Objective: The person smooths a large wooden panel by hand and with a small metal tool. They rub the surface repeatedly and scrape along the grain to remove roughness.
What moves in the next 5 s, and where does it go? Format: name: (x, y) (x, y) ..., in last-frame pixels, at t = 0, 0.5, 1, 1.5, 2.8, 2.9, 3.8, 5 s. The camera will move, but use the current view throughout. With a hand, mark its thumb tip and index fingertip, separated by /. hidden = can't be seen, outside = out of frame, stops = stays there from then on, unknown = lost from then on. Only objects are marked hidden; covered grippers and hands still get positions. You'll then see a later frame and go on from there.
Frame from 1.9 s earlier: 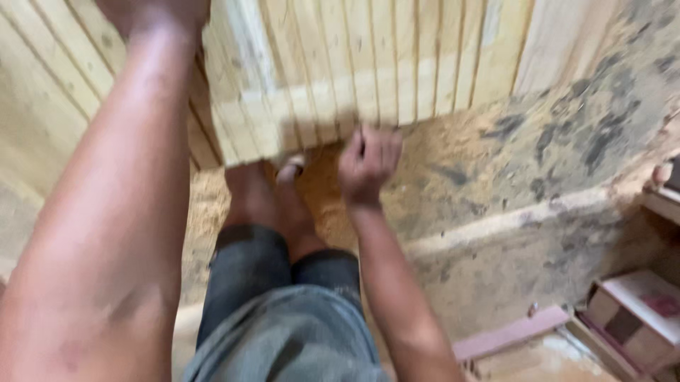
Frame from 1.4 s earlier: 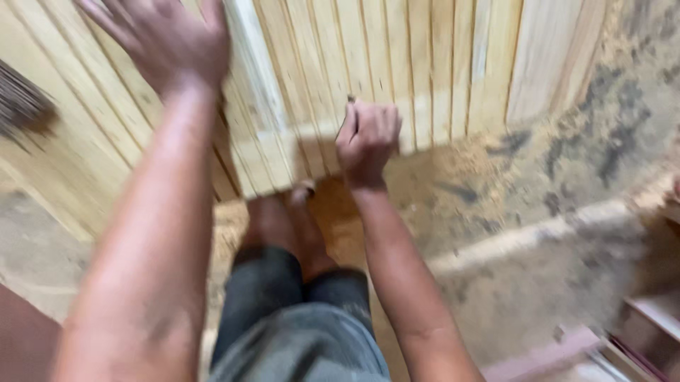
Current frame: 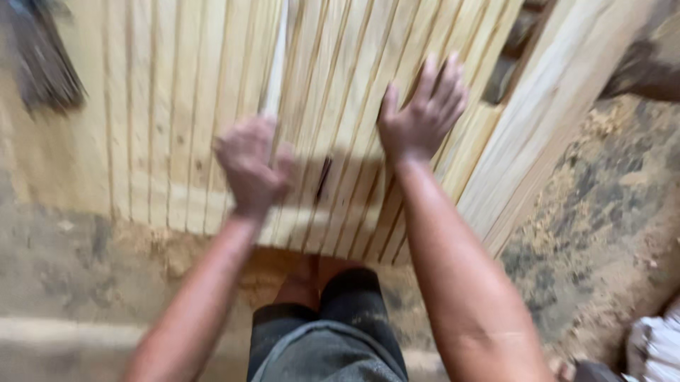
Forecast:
small folded reddish-brown sandpaper: (323, 178) (324, 171) (334, 137) (339, 112) (361, 55) (363, 50) hidden (335, 141)
left hand: (286, 138)/(269, 116) (323, 177)/(321, 175) (329, 153)/(325, 150) (334, 131)/(334, 131) (355, 84)/(356, 73) (357, 76)/(358, 62) (343, 109)/(346, 100) (335, 142)/(335, 143)

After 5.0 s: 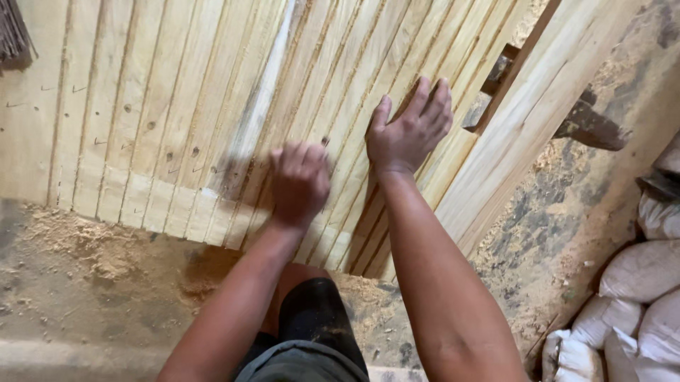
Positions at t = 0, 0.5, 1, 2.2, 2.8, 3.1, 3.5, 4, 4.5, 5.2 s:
small folded reddish-brown sandpaper: (324, 143) (320, 146) (313, 164) (310, 158) (297, 205) (296, 214) (295, 225) (320, 214) (326, 198) hidden
left hand: (324, 144)/(324, 145) (317, 151)/(320, 153) (308, 172)/(313, 164) (308, 165)/(313, 157) (299, 210)/(303, 203) (322, 147)/(327, 134) (295, 235)/(296, 231) (321, 218)/(319, 221) (324, 199)/(325, 201) (349, 142)/(352, 136)

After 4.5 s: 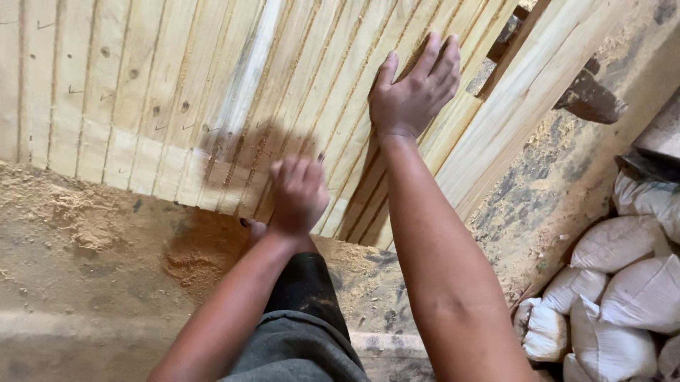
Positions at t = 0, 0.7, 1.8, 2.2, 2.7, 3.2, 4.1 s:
small folded reddish-brown sandpaper: (320, 159) hidden hidden hidden (300, 195) (297, 193) (252, 101)
left hand: (317, 160)/(319, 163) (351, 99)/(354, 92) (344, 110)/(344, 106) (343, 107)/(345, 109) (298, 206)/(300, 200) (298, 206)/(299, 204) (250, 113)/(244, 107)
right hand: (395, 60)/(437, 36) (396, 57)/(438, 35) (393, 60)/(435, 39) (395, 59)/(438, 36) (391, 62)/(433, 41) (389, 62)/(430, 44) (403, 43)/(453, 24)

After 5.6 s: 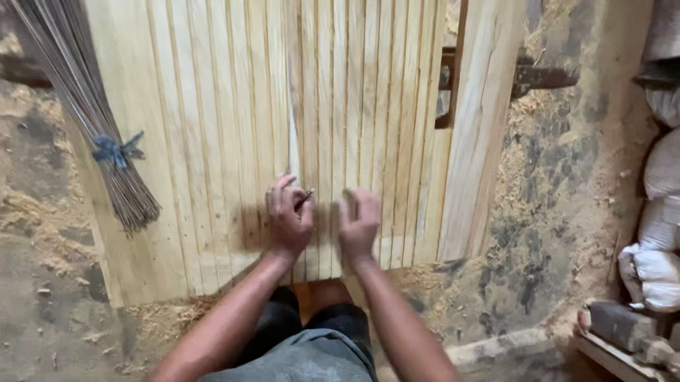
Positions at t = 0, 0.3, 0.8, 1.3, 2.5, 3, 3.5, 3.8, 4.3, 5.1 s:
small folded reddish-brown sandpaper: (304, 198) (342, 236) (371, 211) (352, 116) (349, 175) (350, 174) (350, 173) (350, 172) (351, 170) (359, 184)
left hand: (306, 208)/(304, 205) (340, 235)/(337, 229) (290, 129)/(264, 98) (244, 100)/(200, 68) (243, 95)/(198, 63) (241, 97)/(197, 66) (257, 145)/(213, 116) (258, 156)/(215, 127) (245, 158)/(216, 128) (249, 166)/(222, 135)
right hand: (343, 208)/(349, 198) (333, 242)/(332, 235) (372, 215)/(372, 204) (341, 119)/(359, 99) (336, 200)/(356, 173) (335, 199)/(355, 174) (336, 198)/(355, 170) (336, 196)/(356, 168) (337, 194)/(357, 167) (343, 92)/(353, 99)

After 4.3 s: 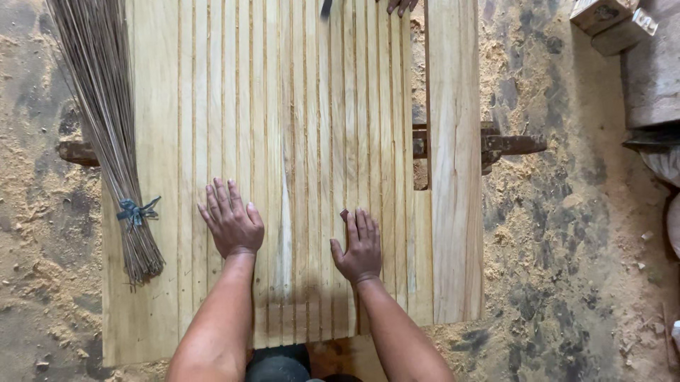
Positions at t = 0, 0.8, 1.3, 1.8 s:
small folded reddish-brown sandpaper: (345, 216) (352, 230) stops
dark metal chisel: (326, 7) (326, 7) (339, 141) (388, 255)
left hand: (250, 206)/(228, 180) (254, 214)/(233, 186) (255, 218)/(233, 191) (255, 219)/(239, 193)
right hand: (334, 239)/(352, 214) (337, 149)/(347, 154) (354, 125)/(353, 129) (414, 251)/(396, 248)

